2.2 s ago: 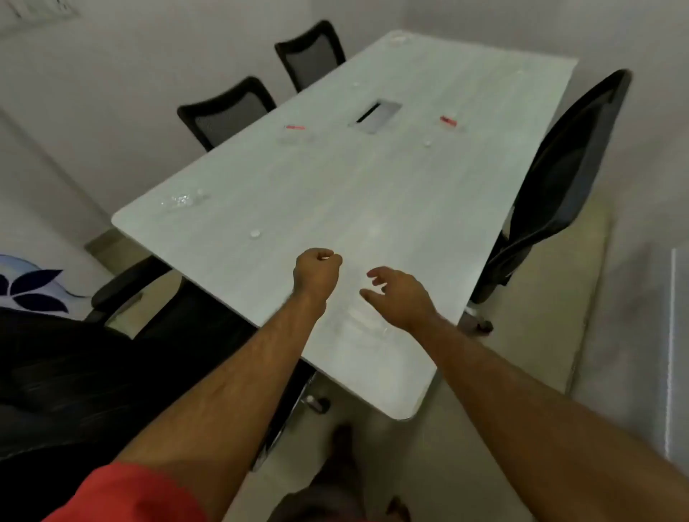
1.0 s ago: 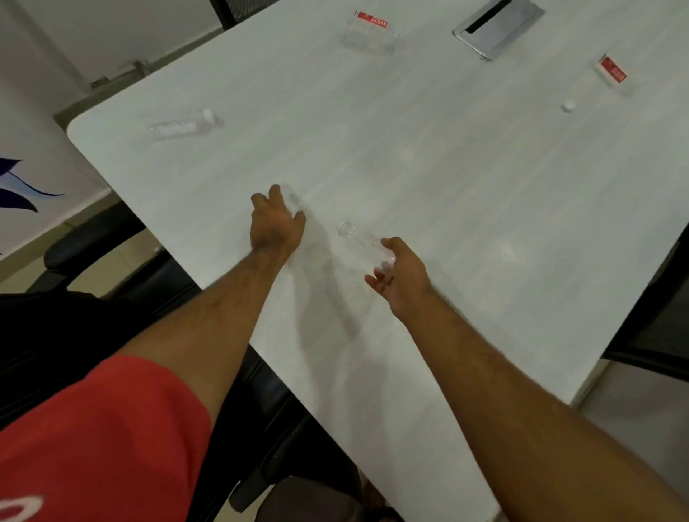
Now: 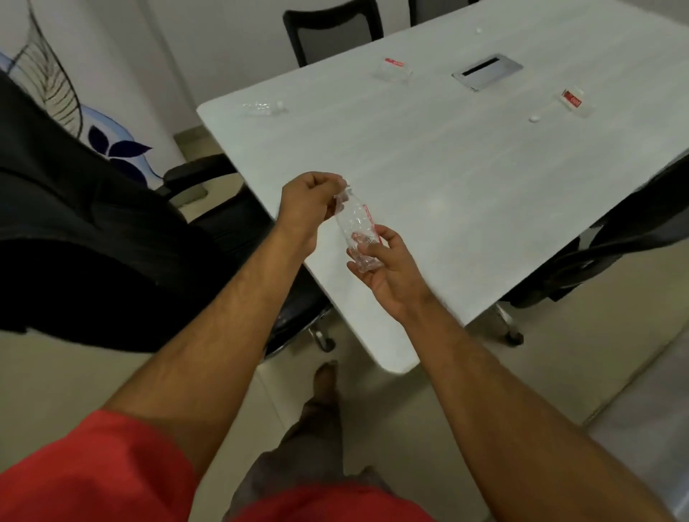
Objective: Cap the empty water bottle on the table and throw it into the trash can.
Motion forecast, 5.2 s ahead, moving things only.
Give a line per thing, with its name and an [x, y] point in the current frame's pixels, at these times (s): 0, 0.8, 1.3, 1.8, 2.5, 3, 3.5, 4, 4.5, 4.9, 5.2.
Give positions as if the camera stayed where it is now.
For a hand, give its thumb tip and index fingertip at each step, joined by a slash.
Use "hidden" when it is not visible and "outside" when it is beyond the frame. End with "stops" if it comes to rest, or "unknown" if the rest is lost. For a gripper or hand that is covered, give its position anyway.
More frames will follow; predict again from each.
clear plastic bottle with red label: [360, 228] outside outside outside outside [73, 75] [197, 97] [234, 108] [167, 86] [40, 75] outside
white bottle cap: [344, 188] outside outside outside outside [73, 48] [206, 76] [247, 91] [175, 64] [42, 49] outside
clear plastic bottle with red label: [263, 109] [263, 109] [263, 109] [263, 109] [263, 109] [263, 109] [263, 109] [266, 104] [168, 68] [20, 56] outside
left hand: [343, 188]/[344, 183] outside outside outside outside [74, 51]/[82, 52] [215, 69]/[225, 74] [255, 99]/[267, 100] [165, 53]/[170, 63] [10, 49]/[12, 55] outside
right hand: [359, 244]/[366, 229] outside outside outside outside [78, 53]/[73, 69] [202, 78]/[204, 90] [236, 94]/[234, 103] [163, 75]/[167, 85] [35, 69]/[33, 72] outside

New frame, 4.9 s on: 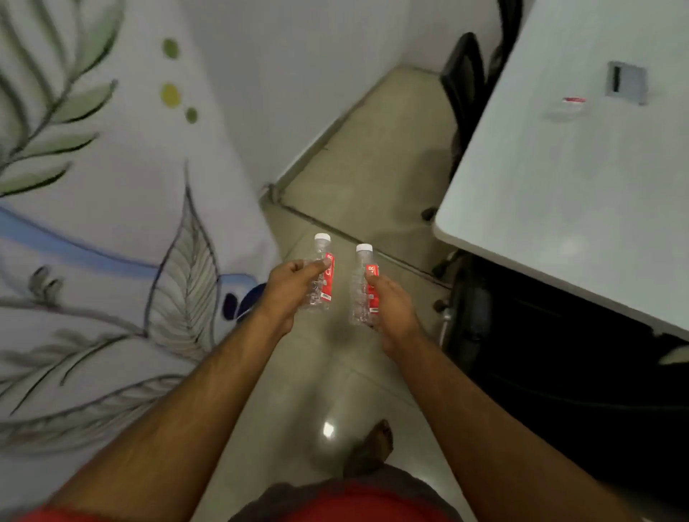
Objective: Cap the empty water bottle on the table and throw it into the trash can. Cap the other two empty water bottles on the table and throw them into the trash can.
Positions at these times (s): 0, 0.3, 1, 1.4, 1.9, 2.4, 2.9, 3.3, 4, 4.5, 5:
clear plastic bottle with red label: [366, 285] [188, 444] outside outside outside hidden hidden hidden hidden hidden hidden
white bottle cap: [365, 248] [166, 407] outside outside outside hidden hidden hidden hidden hidden hidden
clear plastic bottle with red label: [321, 271] [129, 465] outside outside outside hidden hidden hidden hidden hidden hidden
left hand: [324, 269]/[319, 275] [125, 464]/[135, 460] outside outside outside outside [96, 459]/[97, 441] [285, 229]/[283, 216] [446, 48]/[445, 47] [517, 53]/[518, 53] [544, 57]/[545, 60]
right hand: [359, 280]/[352, 286] [188, 439]/[183, 445] outside outside outside outside [162, 428]/[155, 429] [346, 221]/[346, 228] [478, 69]/[475, 71] [539, 69]/[538, 84] [564, 88]/[569, 108]

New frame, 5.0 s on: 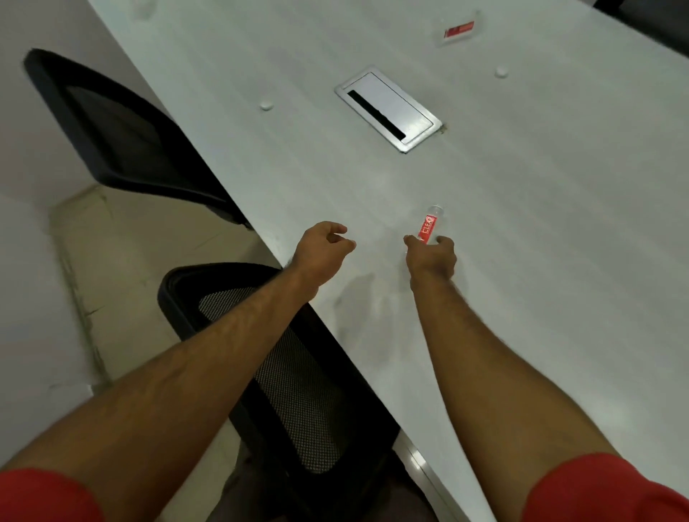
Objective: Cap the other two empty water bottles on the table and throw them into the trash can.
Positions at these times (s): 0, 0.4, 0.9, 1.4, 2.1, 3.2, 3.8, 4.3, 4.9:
clear plastic bottle with red label: [428, 231] [339, 182] [261, 131] [276, 127] outside outside outside outside [14, 10]
white bottle cap: [266, 104] [266, 104] [266, 104] [182, 47] outside outside outside outside outside
left hand: [348, 241]/[344, 230] [275, 163]/[276, 156] [234, 108]/[239, 93] [261, 106]/[267, 103] outside outside outside outside outside
right hand: [404, 233]/[430, 239] [308, 184]/[333, 186] [231, 123]/[269, 128] [254, 111]/[281, 125] outside outside outside outside outside/[18, 0]

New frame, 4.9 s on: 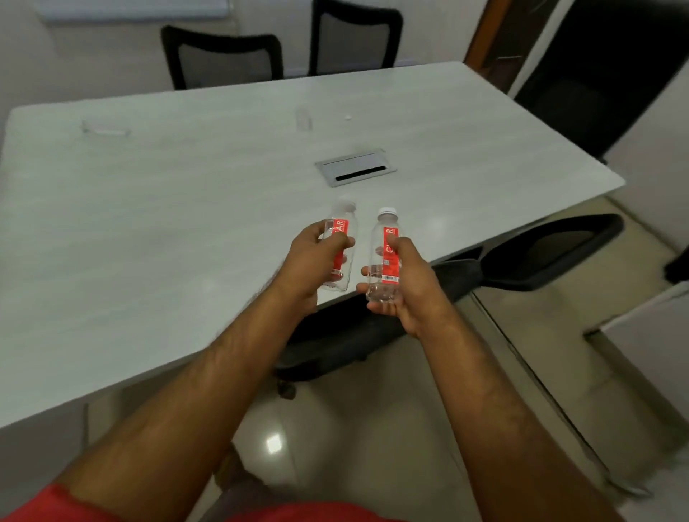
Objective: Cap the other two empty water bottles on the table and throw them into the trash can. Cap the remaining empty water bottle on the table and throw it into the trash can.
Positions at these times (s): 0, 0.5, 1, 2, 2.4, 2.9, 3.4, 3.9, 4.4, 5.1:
clear plastic bottle with red label: [384, 256] [648, 272] outside outside outside outside outside outside outside hidden
white bottle cap: [388, 212] [681, 232] outside outside outside outside outside outside outside hidden
clear plastic bottle with red label: [340, 246] [610, 247] outside outside outside outside outside outside outside hidden
left hand: [348, 236]/[338, 222] [647, 240]/[622, 223] outside outside outside outside outside outside outside outside
right hand: [391, 236]/[373, 252] [686, 254]/[651, 264] outside outside outside outside outside outside outside outside

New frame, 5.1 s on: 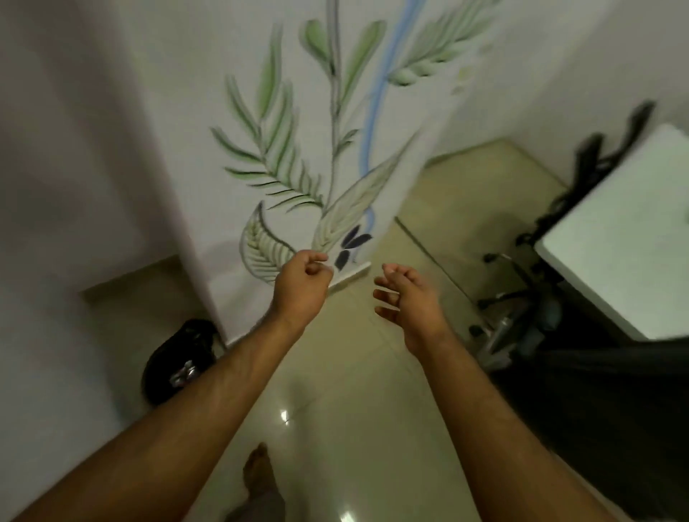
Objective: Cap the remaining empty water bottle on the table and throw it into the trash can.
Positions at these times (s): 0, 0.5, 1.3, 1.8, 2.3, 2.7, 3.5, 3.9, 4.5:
left hand: [341, 272]/[342, 262] outside outside outside outside outside outside outside outside
right hand: [400, 276]/[396, 274] outside outside outside outside outside outside outside outside

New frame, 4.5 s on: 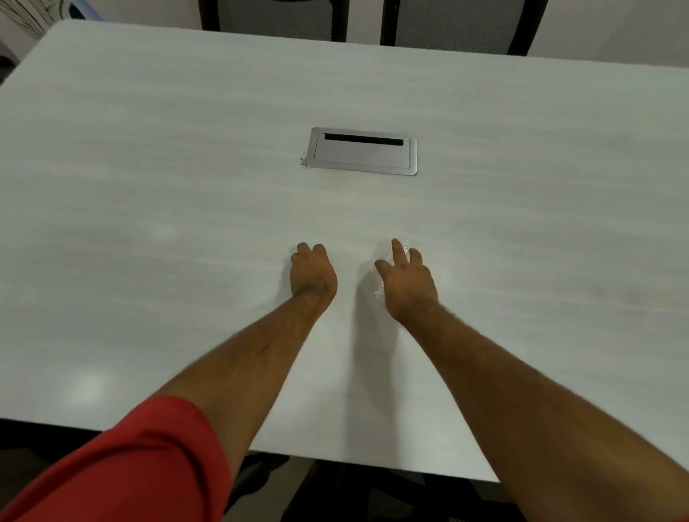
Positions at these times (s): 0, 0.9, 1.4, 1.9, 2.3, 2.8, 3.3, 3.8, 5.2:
clear plastic bottle with red label: [392, 264] [621, 417] outside outside outside outside outside [122, 490] outside
white bottle cap: [376, 288] [583, 385] outside outside outside outside outside [41, 430] outside
clear plastic bottle with red label: outside outside outside outside outside outside [639, 407] outside outside
left hand: [318, 267]/[315, 254] [604, 400]/[591, 375] outside outside outside outside [684, 443]/[657, 416] outside outside
right hand: [384, 289]/[385, 262] [650, 449]/[648, 437] outside outside outside outside outside outside/[109, 478] outside

